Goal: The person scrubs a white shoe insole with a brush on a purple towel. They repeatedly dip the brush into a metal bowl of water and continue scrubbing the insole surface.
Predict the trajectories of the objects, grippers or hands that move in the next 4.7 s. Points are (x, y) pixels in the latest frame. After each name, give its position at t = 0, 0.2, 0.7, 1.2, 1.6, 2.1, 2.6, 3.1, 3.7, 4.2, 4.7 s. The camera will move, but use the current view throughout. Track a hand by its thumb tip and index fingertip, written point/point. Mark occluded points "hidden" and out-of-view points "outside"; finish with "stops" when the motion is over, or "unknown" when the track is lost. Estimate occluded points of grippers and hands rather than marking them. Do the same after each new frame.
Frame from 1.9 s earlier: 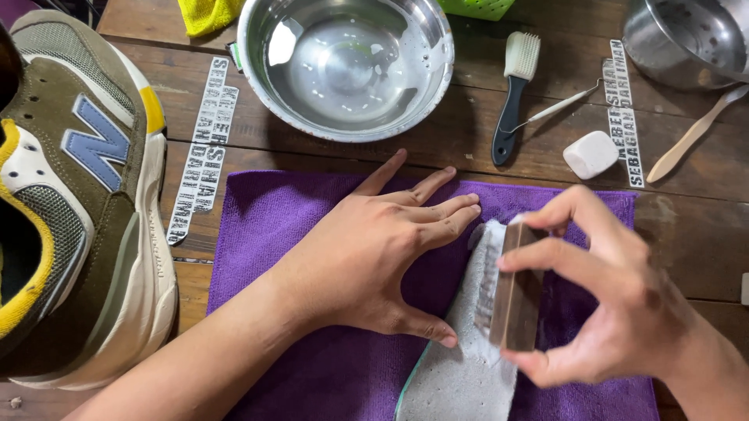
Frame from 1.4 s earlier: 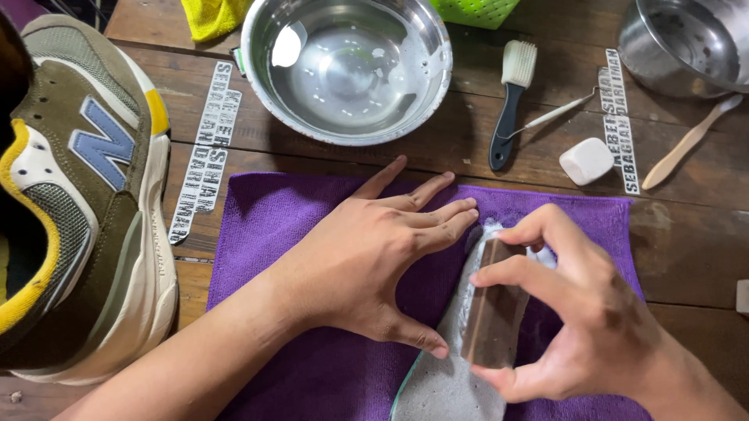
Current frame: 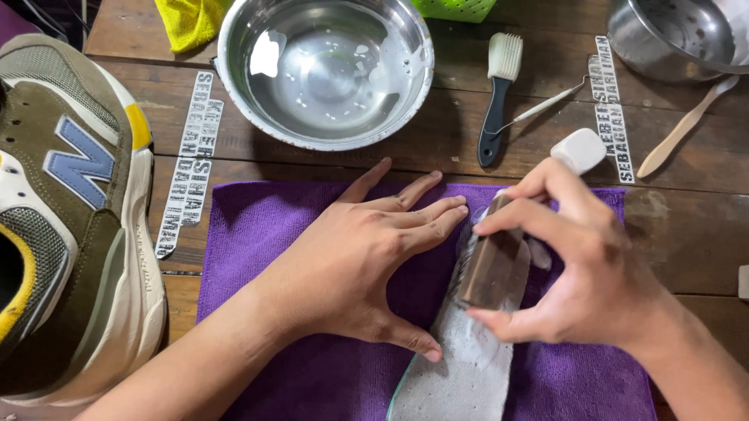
wooden block scrub brush: (488, 260) (481, 322) (477, 295) (505, 257) (505, 266) (517, 298) (503, 299) (539, 292) (537, 306) (538, 284) (533, 290)
left hand: (432, 370)/(469, 209) (433, 370)/(470, 212) (434, 376)/(471, 212) (435, 370)/(471, 211) (435, 374)/(472, 211) (437, 372)/(472, 210) (436, 374)/(474, 211) (438, 365)/(486, 266) (439, 366)/(483, 265) (438, 366)/(492, 235) (432, 355)/(484, 257)
right hand: (470, 315)/(483, 228) (460, 386)/(467, 299) (459, 357)/(457, 266) (491, 322)/(505, 226) (492, 331)/(504, 240) (499, 367)/(511, 274) (492, 370)/(494, 276) (529, 370)/(532, 273) (530, 378)/(530, 290) (531, 351)/(520, 244) (546, 359)/(509, 225)

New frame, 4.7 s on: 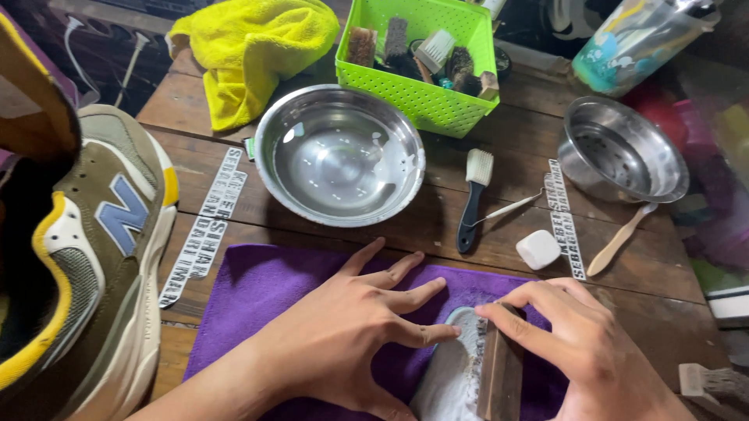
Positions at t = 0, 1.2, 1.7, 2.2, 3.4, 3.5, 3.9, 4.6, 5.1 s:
wooden block scrub brush: (500, 368) (510, 351) (507, 367) (497, 390) (469, 386) (455, 406) (444, 390) (445, 360) (444, 367)
left hand: outside/(459, 335) outside/(457, 334) outside/(457, 336) outside/(456, 333) outside/(457, 319) outside/(457, 322) outside/(444, 295) outside/(449, 296) outside/(450, 298)
right hand: outside/(481, 307) (501, 406)/(493, 304) outside/(486, 321) outside/(479, 343) outside/(457, 332) outside/(436, 355) outside/(438, 339) (409, 415)/(455, 316) outside/(446, 321)

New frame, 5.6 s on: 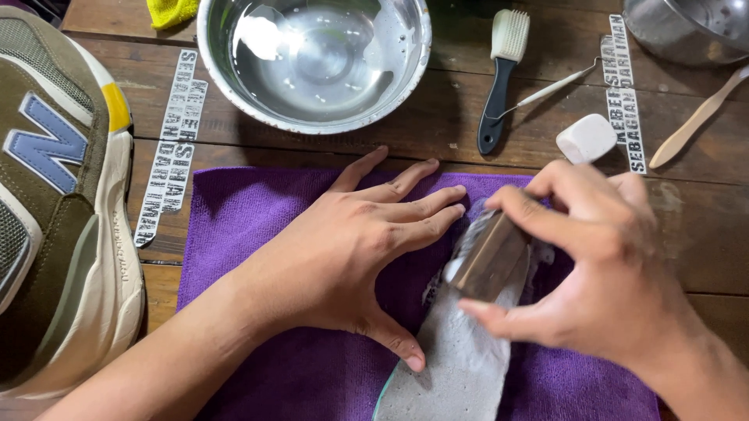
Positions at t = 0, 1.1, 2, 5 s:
wooden block scrub brush: (488, 255) (457, 291) (482, 297) (518, 300)
left hand: (413, 383)/(466, 207) (412, 380)/(469, 207) (412, 378)/(463, 214) (425, 378)/(474, 232)
right hand: (464, 313)/(496, 209) (420, 359)/(455, 240) (458, 360)/(463, 248) (492, 359)/(485, 258)

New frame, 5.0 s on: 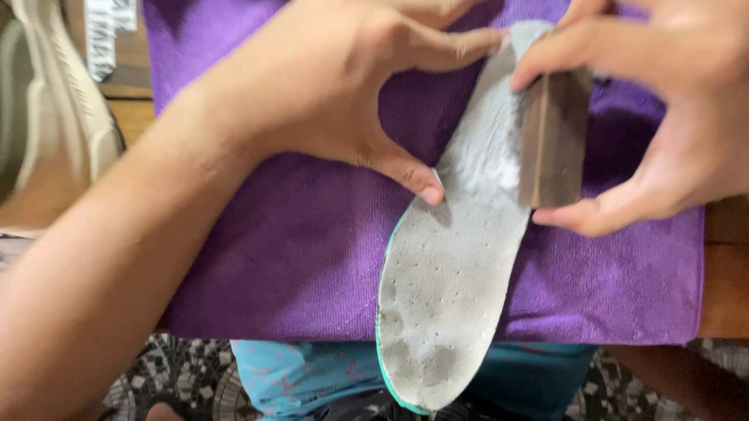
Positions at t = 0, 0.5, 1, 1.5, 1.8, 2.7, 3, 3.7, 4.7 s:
wooden block scrub brush: (554, 134) (530, 110) (555, 76) (521, 151) (515, 164) (583, 106) (588, 89) (564, 89) (539, 73)
left hand: (439, 222)/(506, 43) (429, 213)/(514, 39) (429, 214)/(511, 45) (430, 216)/(511, 45) (431, 218)/(510, 45) (434, 213)/(514, 37) (434, 215)/(512, 39) (431, 216)/(511, 38) (427, 217)/(507, 23)
right hand: (515, 208)/(517, 86) (504, 198)/(508, 57) (523, 162)/(539, 21) (509, 223)/(499, 92) (505, 234)/(499, 100) (553, 204)/(563, 64) (558, 186)/(569, 49) (533, 182)/(545, 49) (498, 152)/outside

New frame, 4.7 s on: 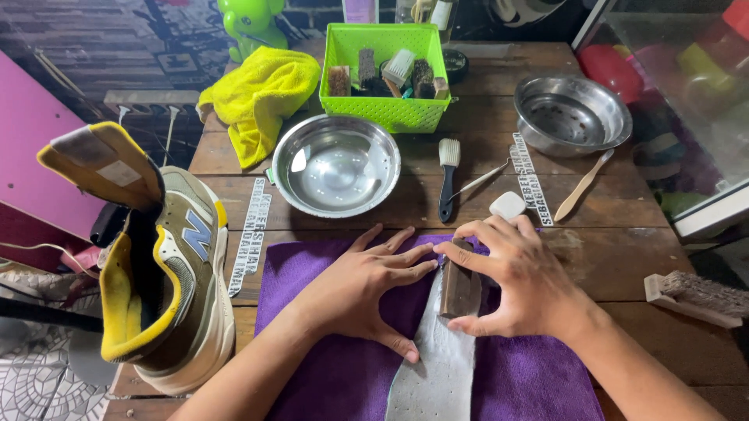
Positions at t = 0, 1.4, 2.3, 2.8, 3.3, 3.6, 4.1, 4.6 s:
wooden block scrub brush: (460, 283) (452, 267) (465, 299) (458, 339) (477, 317) (473, 345) (473, 311) (480, 290)
right hand: (449, 325)/(441, 249) (440, 314)/(442, 246) (453, 346)/(446, 274) (456, 380)/(441, 304) (480, 371)/(455, 296) (478, 394)/(453, 315) (478, 366)/(451, 291) (476, 345)/(459, 272)

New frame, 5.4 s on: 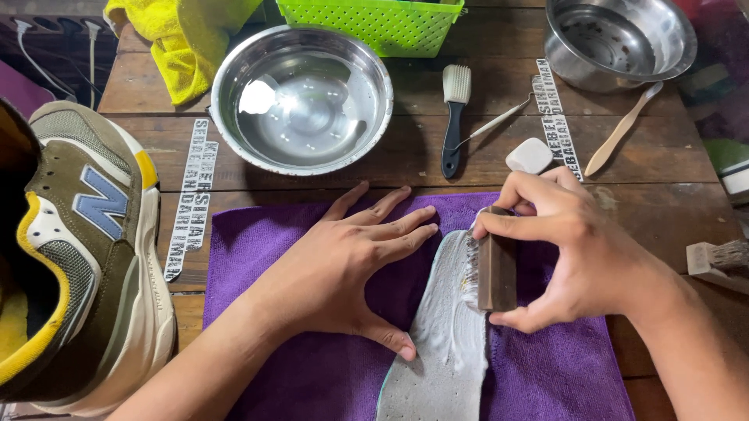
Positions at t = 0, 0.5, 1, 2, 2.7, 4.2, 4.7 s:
wooden block scrub brush: (495, 261) (492, 289) (452, 335) (498, 259) (515, 277) (334, 94) (324, 113)
left hand: (407, 369)/(439, 226) (407, 369)/(439, 227) (406, 369)/(439, 229) (408, 370)/(439, 228) (410, 368)/(438, 227) (390, 289)/(438, 236) (401, 259)/(437, 234)
right hand: (492, 332)/(468, 242) (484, 357)/(462, 265) (464, 396)/(427, 305) (529, 324)/(484, 224) (524, 344)/(489, 268) (337, 150)/(327, 60) (334, 158)/(309, 80)

